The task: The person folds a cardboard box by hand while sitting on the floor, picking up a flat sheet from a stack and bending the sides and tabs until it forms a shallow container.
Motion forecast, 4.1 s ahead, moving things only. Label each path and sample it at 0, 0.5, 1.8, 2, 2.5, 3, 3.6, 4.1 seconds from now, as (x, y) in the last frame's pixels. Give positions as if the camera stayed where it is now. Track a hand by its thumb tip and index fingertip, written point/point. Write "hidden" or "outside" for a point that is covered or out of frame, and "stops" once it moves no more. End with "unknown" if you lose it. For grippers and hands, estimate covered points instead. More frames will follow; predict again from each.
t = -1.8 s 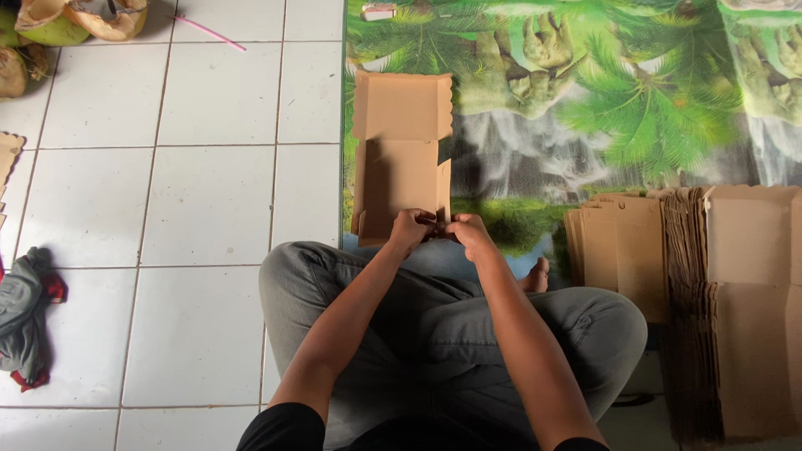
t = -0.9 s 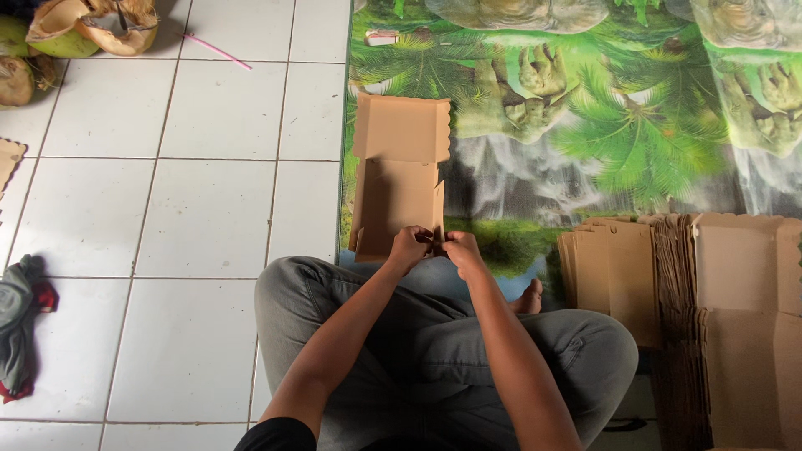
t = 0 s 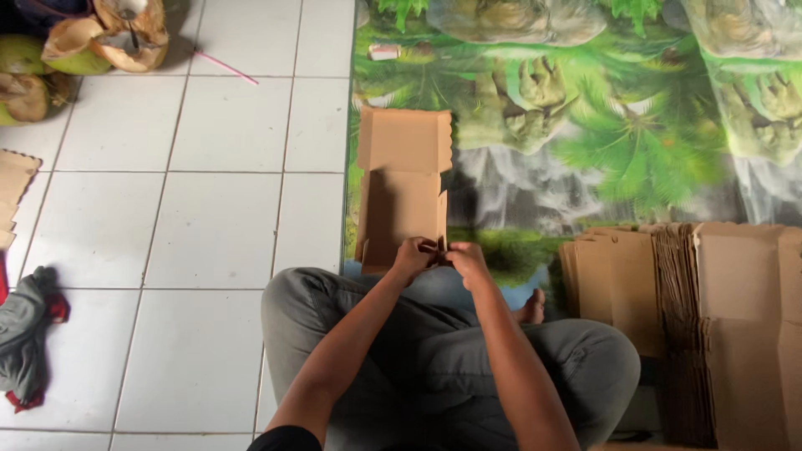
brown cardboard box with scalloped lid: (403, 185) (403, 183) (404, 186) (405, 187) (405, 189) (406, 188) (415, 188) (428, 182)
left hand: (436, 255)/(434, 247) (438, 254)/(435, 245) (440, 259)/(438, 251) (441, 256)/(439, 251) (432, 262)/(440, 252) (430, 254)/(431, 246) (390, 247)/(385, 239) (384, 243)/(383, 226)
right hand: (440, 256)/(445, 245) (441, 253)/(444, 245) (434, 255)/(437, 248) (433, 256)/(439, 249) (436, 256)/(439, 251) (442, 259)/(446, 257) (409, 257)/(417, 245) (414, 258)/(425, 240)

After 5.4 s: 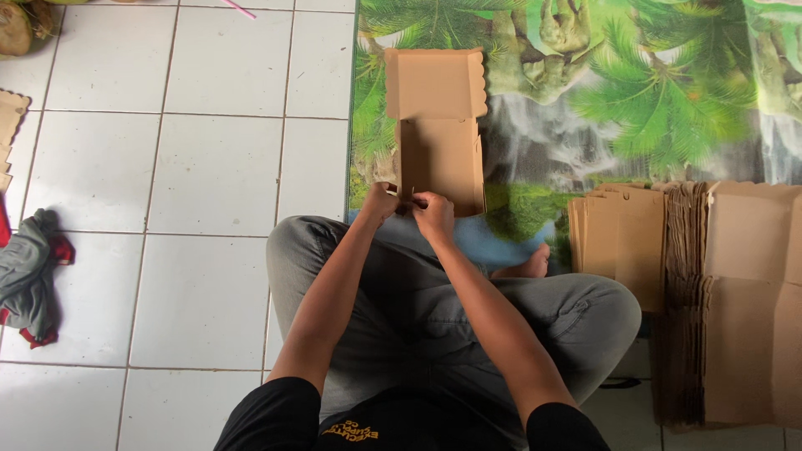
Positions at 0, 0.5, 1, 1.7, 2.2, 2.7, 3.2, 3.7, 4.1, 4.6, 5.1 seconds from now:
left hand: (402, 202)/(400, 191) (406, 199)/(402, 192) (405, 202)/(401, 195) (406, 201)/(401, 194) (398, 204)/(402, 194) (407, 200)/(402, 193) (404, 199)/(400, 196) (409, 200)/(402, 195) (404, 200)/(403, 197) (406, 198)/(406, 192) (420, 199)/(410, 193)

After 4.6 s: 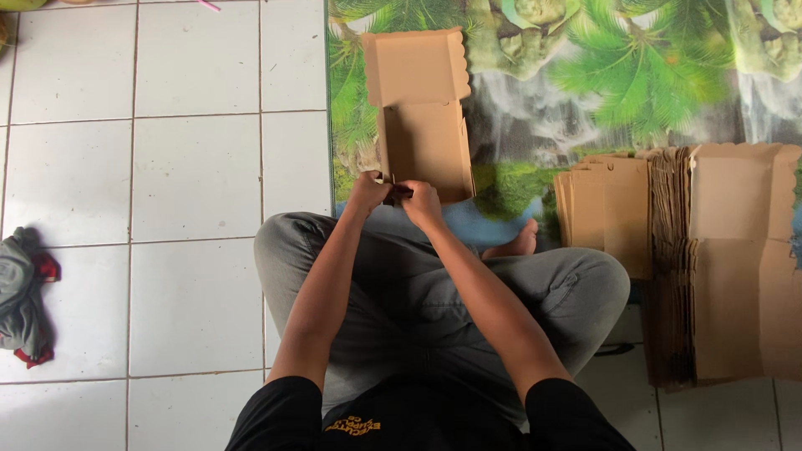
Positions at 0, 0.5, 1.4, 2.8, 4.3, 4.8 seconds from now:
brown cardboard box with scalloped lid: (421, 115) (420, 117) (419, 118) (414, 128) (418, 150) (426, 150)
left hand: (390, 186)/(390, 180) (404, 186)/(393, 180) (396, 184)/(387, 177) (377, 149)/(362, 140) (377, 171)/(379, 157) (381, 167)/(383, 156)
right hand: (403, 197)/(394, 184) (401, 191)/(394, 184) (400, 189)/(397, 179) (455, 167)/(468, 148) unknown

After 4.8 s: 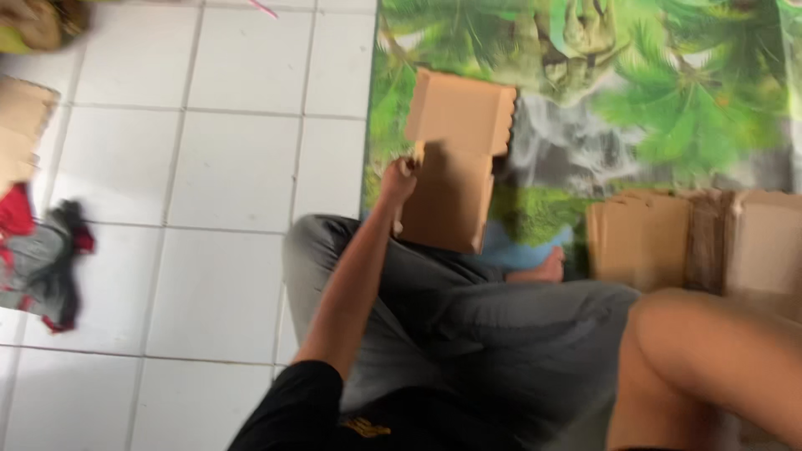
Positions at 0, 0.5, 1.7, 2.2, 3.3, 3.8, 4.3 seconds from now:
left hand: (405, 173)/(408, 161) (402, 174)/(406, 161) (414, 174)/(411, 154) (412, 159)/(397, 143) (470, 179)/(473, 173) (471, 177)/(475, 178) (472, 180)/(472, 180)

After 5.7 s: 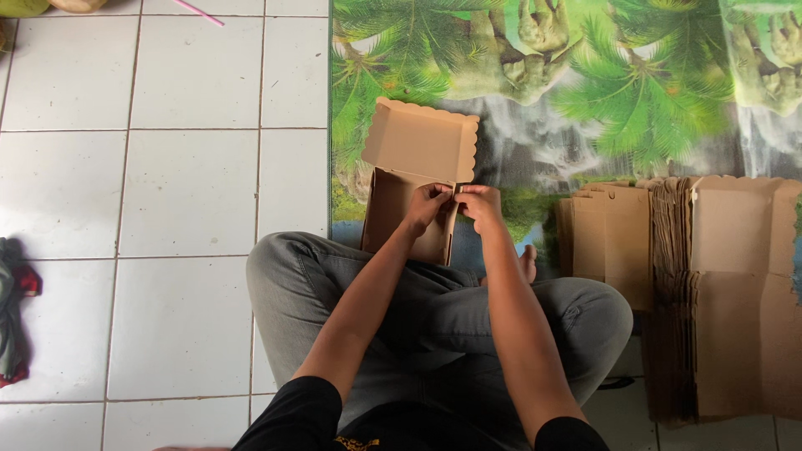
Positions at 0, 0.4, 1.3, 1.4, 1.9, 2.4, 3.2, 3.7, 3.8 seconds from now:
brown cardboard box with scalloped lid: (416, 179) (418, 179) (435, 186) (438, 187) (448, 185) stops
left hand: (452, 192)/(452, 192) (455, 194)/(453, 194) (417, 187)/(419, 179) (397, 187)/(393, 180) (405, 196)/(402, 188) (402, 186)/(400, 181) (406, 186)/(403, 183) stops
right hand: (451, 195)/(459, 188) (453, 194)/(458, 188) (477, 198)/(477, 202) (479, 198)/(487, 196) (404, 184)/(419, 186) (417, 189)/(420, 187) (409, 191)/(414, 187) stops

